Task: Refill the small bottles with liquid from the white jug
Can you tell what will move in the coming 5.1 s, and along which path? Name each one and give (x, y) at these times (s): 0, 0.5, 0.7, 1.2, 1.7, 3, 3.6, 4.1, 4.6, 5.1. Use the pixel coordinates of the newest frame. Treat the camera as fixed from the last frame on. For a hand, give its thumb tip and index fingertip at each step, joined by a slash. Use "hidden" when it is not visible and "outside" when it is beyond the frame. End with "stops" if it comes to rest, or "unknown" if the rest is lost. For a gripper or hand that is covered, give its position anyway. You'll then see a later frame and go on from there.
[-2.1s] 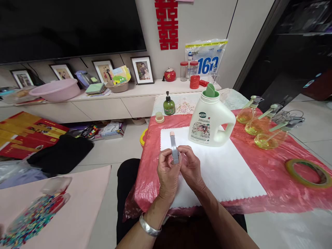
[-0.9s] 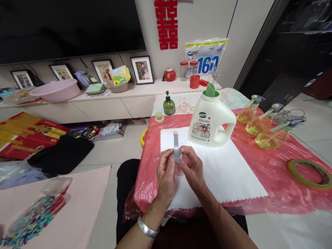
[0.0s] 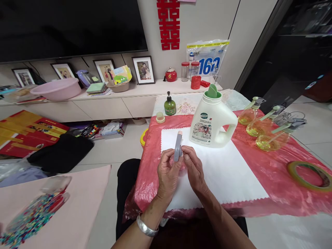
left hand: (182, 156)/(178, 152) (180, 156)/(176, 153) (176, 156)/(175, 153) (182, 158)/(176, 153) (180, 156)/(175, 153) (181, 159)/(177, 153) (180, 159)/(176, 154) (177, 159)/(176, 153) (176, 158)/(176, 153) (174, 158)/(176, 154)
right hand: (186, 155)/(180, 149) (182, 158)/(177, 152) (179, 159)/(179, 153) (177, 161)/(180, 154) (182, 157)/(174, 151) (184, 156)/(177, 150) (182, 158)/(178, 152) (181, 158)/(178, 152) (180, 158)/(178, 152) (178, 159)/(179, 153)

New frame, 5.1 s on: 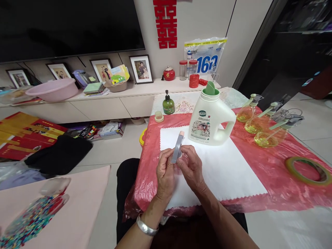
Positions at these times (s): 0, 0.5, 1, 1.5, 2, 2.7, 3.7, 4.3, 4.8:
left hand: (173, 157)/(175, 152) (184, 157)/(175, 153) (180, 156)/(177, 153) (180, 156)/(177, 152) (176, 156)/(174, 152) (181, 157)/(173, 153) (175, 156)/(175, 152) (178, 157)/(176, 152) (172, 156)/(175, 151)

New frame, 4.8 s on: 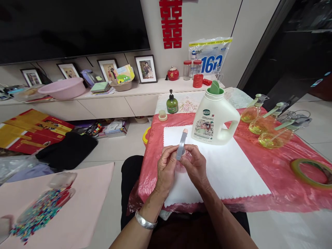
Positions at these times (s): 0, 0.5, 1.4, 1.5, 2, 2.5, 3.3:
left hand: (176, 153)/(178, 148) (182, 154)/(180, 149) (178, 153)/(179, 148) (179, 152)/(180, 148) (176, 152)/(178, 149) (184, 154)/(182, 149) (177, 151)/(180, 148)

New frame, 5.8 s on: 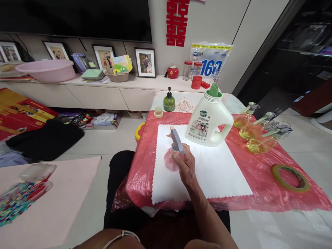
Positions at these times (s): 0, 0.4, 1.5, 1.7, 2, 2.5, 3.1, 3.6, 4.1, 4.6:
right hand: (175, 153)/(171, 149) (174, 153)/(171, 149) (176, 153)/(172, 144) (173, 152)/(172, 142) (173, 154)/(174, 145) (174, 153)/(175, 147) (174, 154)/(175, 149) (170, 152)/(173, 148) (174, 153)/(175, 151) (174, 153)/(173, 153)

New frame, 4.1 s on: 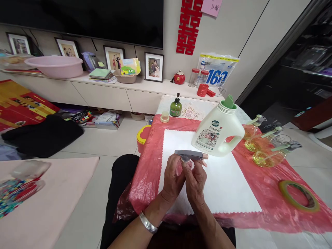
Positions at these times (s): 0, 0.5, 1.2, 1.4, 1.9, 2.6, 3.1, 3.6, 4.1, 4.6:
left hand: (187, 163)/(186, 160) (188, 165)/(184, 159) (188, 164)/(185, 160) (186, 164)/(184, 160) (186, 164)/(184, 156) (189, 165)/(184, 156) (189, 165)/(184, 153) (186, 165)/(183, 153) (188, 166)/(182, 153) (189, 165)/(180, 152)
right hand: (184, 162)/(184, 159) (185, 162)/(182, 161) (185, 161)/(182, 166) (181, 160)/(181, 158) (183, 161)/(182, 159) (181, 162)/(185, 154) stops

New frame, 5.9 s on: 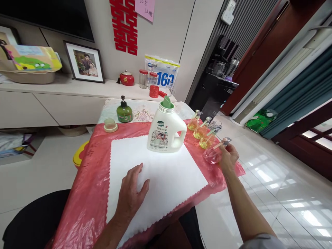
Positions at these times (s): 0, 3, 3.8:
green pump bottle: (124, 112) (133, 160) (134, 167)
left hand: (145, 178)/(143, 165) (133, 145)/(133, 144) (140, 169)/(131, 156)
right hand: (223, 142)/(223, 143) (188, 164)/(189, 161) (146, 168)/(147, 160)

